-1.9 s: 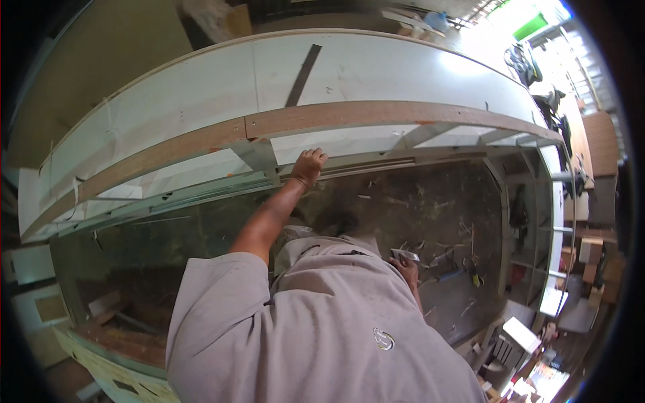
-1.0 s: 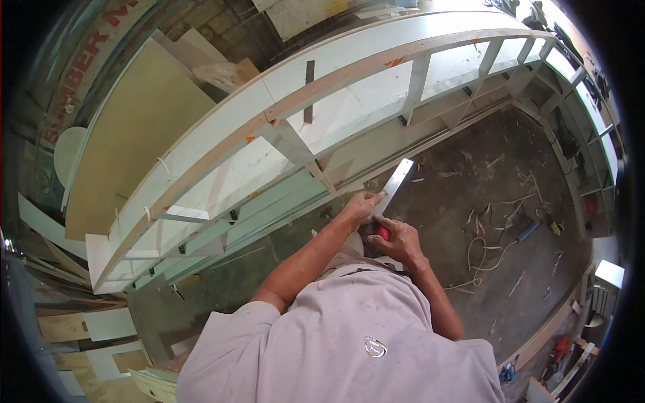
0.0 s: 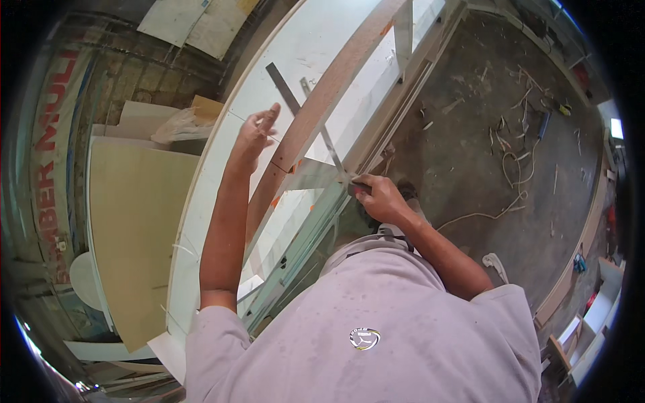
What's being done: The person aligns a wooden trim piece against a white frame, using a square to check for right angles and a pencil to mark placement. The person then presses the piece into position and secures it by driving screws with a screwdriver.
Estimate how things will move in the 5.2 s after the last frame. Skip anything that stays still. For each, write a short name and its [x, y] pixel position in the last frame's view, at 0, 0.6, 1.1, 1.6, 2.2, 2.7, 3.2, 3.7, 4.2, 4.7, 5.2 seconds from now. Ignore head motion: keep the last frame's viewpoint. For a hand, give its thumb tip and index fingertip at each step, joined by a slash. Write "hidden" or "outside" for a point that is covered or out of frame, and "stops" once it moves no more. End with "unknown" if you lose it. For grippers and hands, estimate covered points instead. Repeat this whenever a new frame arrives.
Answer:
metal try square with red handle: [332, 149] [319, 164] [317, 162] [315, 164] [314, 164] [316, 166] [304, 157] [318, 164] [320, 161] [319, 163] [406, 107]
left hand: [274, 107]/[272, 118] [291, 114]/[293, 119] [285, 115]/[285, 117] [285, 123]/[285, 130] [280, 132]/[281, 137] [281, 129]/[289, 142] [271, 134]/[268, 139] [294, 135]/[295, 139] [293, 136]/[295, 142] [283, 135]/[285, 143] [347, 168]/[340, 160]
right hand: [362, 194]/[357, 183] [354, 194]/[344, 183] [347, 194]/[337, 179] [352, 198]/[342, 186] [349, 196]/[342, 184] [355, 199]/[346, 185] [339, 192]/[332, 182] [355, 197]/[347, 182] [349, 193]/[342, 174] [350, 188]/[345, 178] [423, 144]/[420, 135]

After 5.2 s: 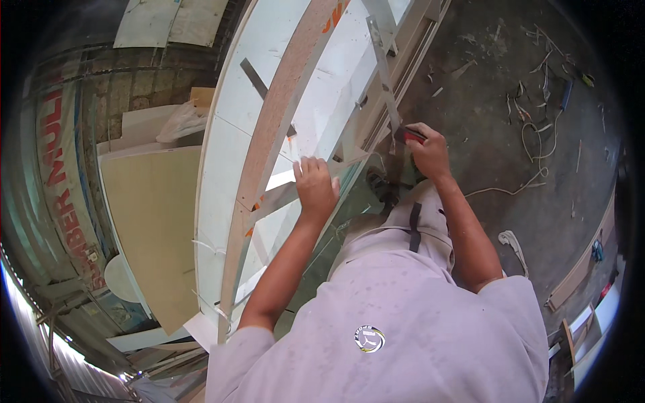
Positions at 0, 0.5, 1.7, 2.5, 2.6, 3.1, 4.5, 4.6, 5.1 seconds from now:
metal try square with red handle: [389, 98] [401, 115] [330, 211] [321, 228] [317, 228] [307, 233] [289, 244] [281, 247] [276, 249]
left hand: [326, 175]/[319, 167] [370, 197]/[362, 201] [335, 202]/[343, 220] [217, 172]/[234, 182] [261, 159]/[268, 169] [312, 176]/[303, 186] [287, 176]/[288, 182] [281, 175]/[286, 177] [269, 175]/[282, 172]
right hand: [411, 141]/[409, 129] [429, 167]/[424, 156] [348, 206]/[355, 218] [317, 197]/[313, 203] [312, 198]/[308, 204] [300, 191]/[298, 198] [284, 195]/[279, 205] [279, 191]/[274, 201] [273, 194]/[266, 203]

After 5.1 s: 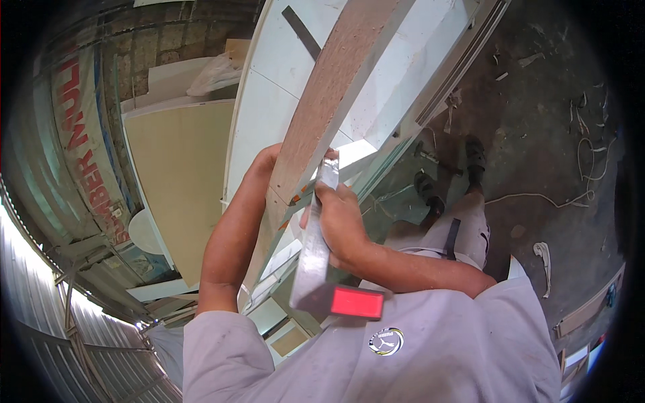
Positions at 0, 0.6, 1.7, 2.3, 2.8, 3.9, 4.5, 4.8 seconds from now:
metal try square with red handle: [314, 247] [308, 240] [378, 207] [369, 229] [352, 242] [395, 174] [448, 105] [432, 131]
left hand: [314, 151]/[330, 147] [303, 146]/[317, 142] [260, 173]/[273, 181] [257, 176]/[272, 186] [258, 177]/[270, 189] [259, 176]/[272, 194] stops
right hand: [318, 180]/[308, 191] [309, 178]/[301, 188] [354, 168]/[355, 182] [340, 181]/[343, 196] [317, 189]/[320, 204] [386, 179]/[382, 162] [428, 99]/[434, 101] [413, 124]/[421, 124]

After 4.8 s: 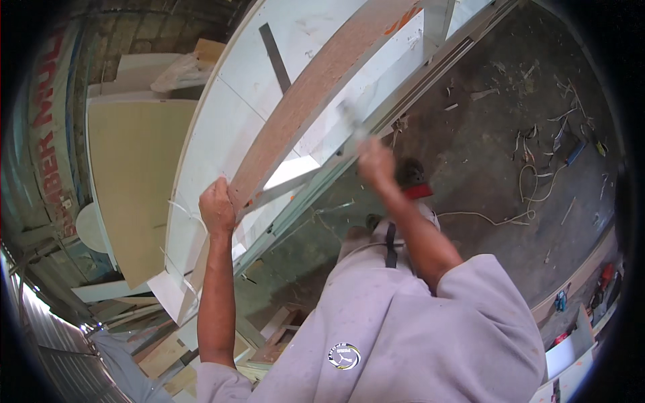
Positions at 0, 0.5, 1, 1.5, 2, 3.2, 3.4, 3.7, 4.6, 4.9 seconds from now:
metal try square with red handle: [373, 153] [355, 167] [345, 221] [330, 224] [324, 194] [298, 196] [302, 187] [301, 192] [303, 190] [313, 192]
left hand: [219, 179]/[228, 194] [206, 193]/[216, 192] [273, 219]/[280, 210] [259, 179]/[274, 170] [240, 153]/[261, 140] [233, 159]/[259, 158] [238, 139]/[268, 153] [237, 140]/[265, 147] [234, 136]/[256, 155] [249, 136]/[267, 146]
right hand: [357, 146]/[364, 146] [344, 162]/[351, 158] [342, 228]/[347, 219] [311, 212]/[318, 204] [313, 194]/[317, 187] [311, 190]/[313, 186] [308, 182]/[312, 178] [307, 194]/[313, 191] [318, 187]/[321, 184] [326, 189]/[327, 185]

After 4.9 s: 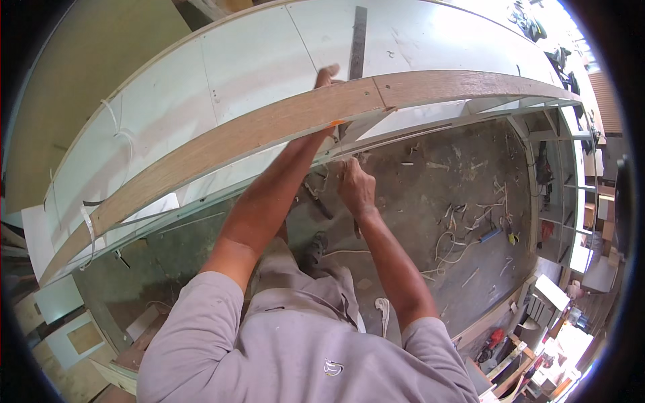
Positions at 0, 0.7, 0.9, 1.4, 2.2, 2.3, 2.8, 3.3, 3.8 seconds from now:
metal try square with red handle: [344, 161] [340, 157] [337, 155] [336, 152] [377, 243] [380, 234] [344, 254] [368, 197] [370, 155]
left hand: [333, 65]/[342, 88] [323, 68]/[336, 85] [320, 64]/[334, 81] [321, 64]/[320, 89] [353, 187]/[345, 181] [355, 221]/[342, 219] [349, 192]/[363, 198] [331, 127]/[338, 137] [340, 126]/[343, 122]
right hand: [344, 168]/[348, 164] [338, 168]/[342, 162] [337, 165]/[341, 156] [336, 163]/[339, 154] [366, 255]/[372, 256] [364, 251]/[366, 251] [347, 230]/[329, 242] [359, 229]/[364, 225] [369, 186]/[367, 195]

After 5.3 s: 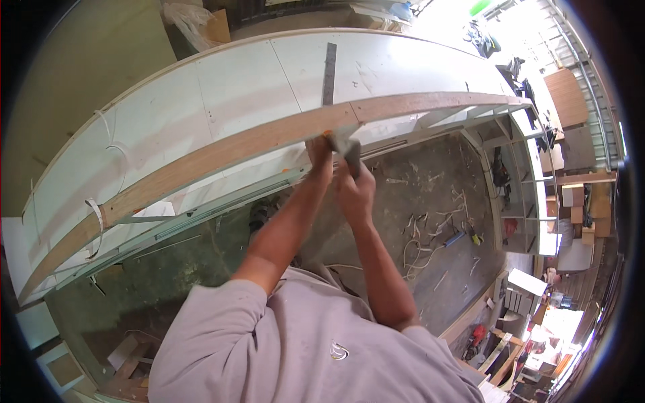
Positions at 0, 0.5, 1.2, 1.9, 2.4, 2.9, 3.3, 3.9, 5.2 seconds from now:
metal try square with red handle: [344, 146] [337, 146] [366, 190] [362, 242] [364, 240] [336, 224] [306, 227] [318, 143] [317, 232]
left hand: [316, 131]/[319, 132] [318, 125]/[313, 122] [322, 137]/[315, 127] [332, 191]/[324, 188] [351, 163]/[319, 136] [297, 168]/[311, 178] [298, 147]/[286, 151] [309, 80]/[316, 81] [238, 214]/[225, 192]
right hand: [339, 164]/[337, 174] [338, 161]/[337, 174] [372, 212]/[370, 219] [383, 268]/[383, 273] [379, 260]/[379, 266] [354, 267]/[358, 257] [336, 255]/[334, 249] [332, 187]/[331, 177] [339, 269]/[337, 265]

